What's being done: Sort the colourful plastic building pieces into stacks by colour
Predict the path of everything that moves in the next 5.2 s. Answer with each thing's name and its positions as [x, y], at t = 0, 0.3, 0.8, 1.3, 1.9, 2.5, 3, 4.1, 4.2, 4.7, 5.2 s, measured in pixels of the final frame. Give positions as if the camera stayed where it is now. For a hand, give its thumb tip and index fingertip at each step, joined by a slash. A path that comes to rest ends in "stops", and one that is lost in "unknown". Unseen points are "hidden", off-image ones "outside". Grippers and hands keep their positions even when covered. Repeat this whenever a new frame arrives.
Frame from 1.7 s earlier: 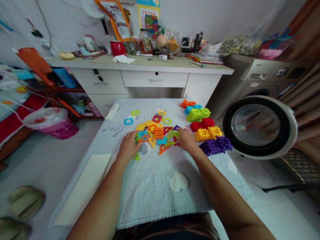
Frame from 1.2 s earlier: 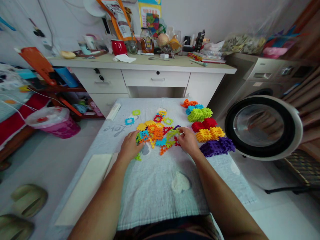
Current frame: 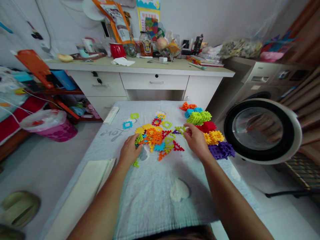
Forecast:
green triangle piece: [181, 129] [205, 112] [207, 113] [208, 114] hidden hidden hidden hidden hidden hidden hidden
green triangle piece: [169, 141] [169, 141] [169, 141] [169, 141] [169, 141] [170, 140] [174, 130] [208, 113] [207, 113] hidden hidden
right hand: [186, 134]/[183, 127] [207, 114]/[205, 110] [208, 114]/[209, 112] [210, 114]/[210, 112] [177, 131]/[175, 131] [173, 140]/[172, 140] [179, 131]/[178, 131] [211, 113]/[209, 113] [210, 114]/[209, 114] [199, 113]/[197, 112] [169, 128]/[170, 125]

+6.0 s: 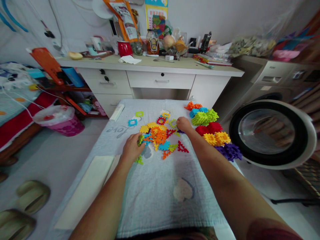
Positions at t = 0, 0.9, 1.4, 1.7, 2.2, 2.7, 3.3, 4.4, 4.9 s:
green square frame piece: [174, 123] [208, 108] [213, 111] [213, 112] hidden hidden hidden hidden hidden
green triangle piece: [173, 147] [173, 147] [173, 147] [173, 147] [173, 147] [174, 146] [176, 141] [187, 129] [216, 110]
blue square piece: [164, 146] [164, 146] [164, 146] [164, 146] [164, 146] [164, 146] [169, 137] stops
left hand: [143, 143]/[142, 135] [143, 143]/[143, 135] [144, 143]/[143, 135] [143, 143]/[143, 135] [143, 143]/[142, 135] [143, 143]/[143, 135] [145, 144]/[145, 134] [139, 164]/[141, 145] [141, 161]/[139, 155]
right hand: [177, 122]/[177, 123] [205, 111]/[212, 109] [209, 113]/[217, 113] [210, 112]/[217, 113] [186, 126]/[185, 122] [175, 148]/[173, 146] [175, 147]/[173, 141] [186, 136]/[188, 126] [216, 114]/[218, 110]

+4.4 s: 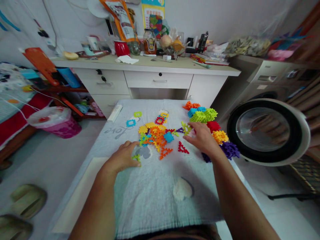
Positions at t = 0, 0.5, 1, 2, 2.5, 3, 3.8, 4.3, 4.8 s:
green triangle piece: [186, 129] [214, 110] [212, 111] hidden hidden hidden hidden hidden hidden
green triangle piece: [137, 158] [136, 155] [144, 149] [149, 146] [166, 130] [179, 119] [203, 112] [202, 113] hidden
left hand: [138, 164]/[140, 146] [140, 161]/[138, 156] [146, 148]/[144, 145] [142, 143]/[143, 136] stops
right hand: [185, 136]/[187, 125] [214, 113]/[216, 109] [210, 110]/[213, 107] [154, 147]/[152, 145] [168, 135]/[167, 132] [183, 120]/[178, 124] [204, 110]/[204, 112] [202, 114]/[202, 114] [172, 138]/[171, 131]

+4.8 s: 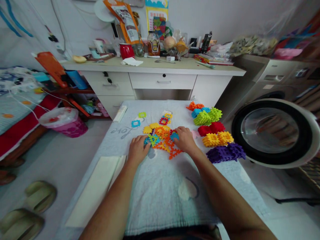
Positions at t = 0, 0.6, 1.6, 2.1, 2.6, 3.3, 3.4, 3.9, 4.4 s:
green triangle piece: hidden hidden [178, 134] [185, 123] [210, 112] hidden hidden hidden hidden
blue square piece: [174, 137] [174, 137] [174, 137] [174, 137] [174, 137] [174, 137] [174, 137] [172, 143] [175, 131]
right hand: [176, 138]/[175, 132] [182, 137]/[178, 128] [181, 136]/[180, 129] [187, 126]/[189, 120] [209, 113]/[210, 109] [197, 117]/[197, 111] [187, 127]/[186, 122] [176, 142]/[173, 140] [181, 134]/[178, 132]

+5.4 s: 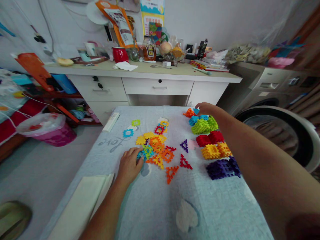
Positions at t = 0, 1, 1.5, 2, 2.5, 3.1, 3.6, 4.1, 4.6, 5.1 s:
blue square piece: [197, 111] [195, 115] [196, 118] hidden hidden hidden hidden hidden hidden hidden
green square lattice piece: [147, 152] [147, 152] [147, 152] [147, 152] [148, 152] [168, 142] [168, 147] [171, 145] [175, 143] [214, 118]
right hand: [198, 115]/[195, 109] [198, 119]/[193, 114] [201, 116]/[198, 111] [162, 147]/[158, 144] [149, 156]/[150, 147] [172, 142]/[169, 139] [169, 147]/[167, 145] [173, 147]/[171, 143] [176, 146]/[174, 140] [216, 119]/[217, 115]

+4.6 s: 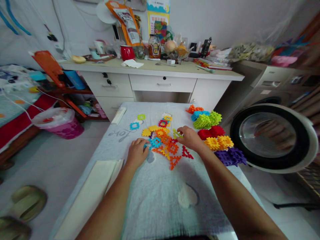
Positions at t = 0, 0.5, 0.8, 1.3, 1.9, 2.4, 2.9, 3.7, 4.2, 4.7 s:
green square lattice piece: [178, 135] [215, 113] [214, 115] [214, 115] [214, 115] [214, 121] hidden hidden hidden hidden
right hand: [179, 138]/[177, 132] [217, 114]/[218, 111] [216, 115]/[217, 112] [211, 118]/[215, 110] [214, 118]/[217, 112] [216, 115]/[221, 109] [175, 139]/[173, 135] [170, 142]/[167, 139] [176, 136]/[173, 135] [176, 137]/[174, 138]

